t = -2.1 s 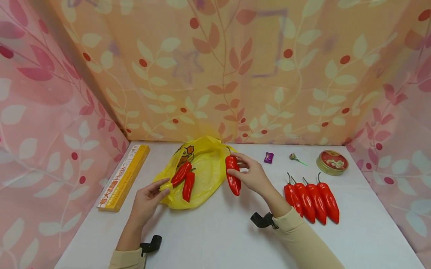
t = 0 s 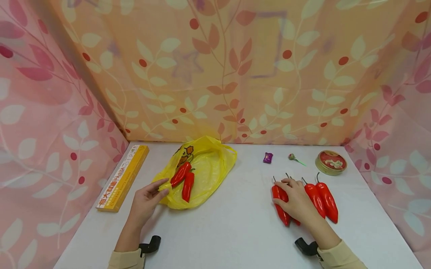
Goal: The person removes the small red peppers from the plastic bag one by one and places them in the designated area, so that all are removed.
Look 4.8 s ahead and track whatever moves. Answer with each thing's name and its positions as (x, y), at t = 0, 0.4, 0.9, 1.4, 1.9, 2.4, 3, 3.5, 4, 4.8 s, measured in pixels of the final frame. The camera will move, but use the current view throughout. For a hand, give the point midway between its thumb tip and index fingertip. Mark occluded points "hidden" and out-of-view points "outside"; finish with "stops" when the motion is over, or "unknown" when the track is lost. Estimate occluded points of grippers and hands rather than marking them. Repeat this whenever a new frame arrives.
small red pepper: (188, 186) (188, 186) (188, 186) (188, 186) (188, 186) (187, 187) (192, 184) (206, 180) (229, 184) (263, 199)
right hand: (274, 192) (272, 185) (244, 167) (214, 158) (189, 168) (182, 176) (189, 172) (203, 166) (224, 169) (258, 186)

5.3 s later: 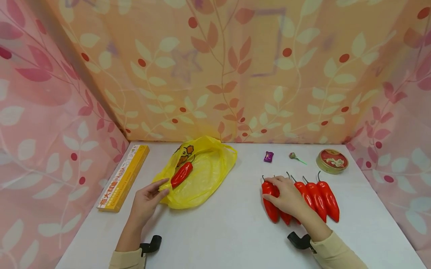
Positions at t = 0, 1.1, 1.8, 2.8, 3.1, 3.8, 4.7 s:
small red pepper: (181, 175) (181, 175) (181, 175) (180, 176) (181, 176) (191, 172) (225, 180)
right hand: (264, 188) (263, 184) (223, 162) (182, 162) (181, 164) (186, 159) (216, 168)

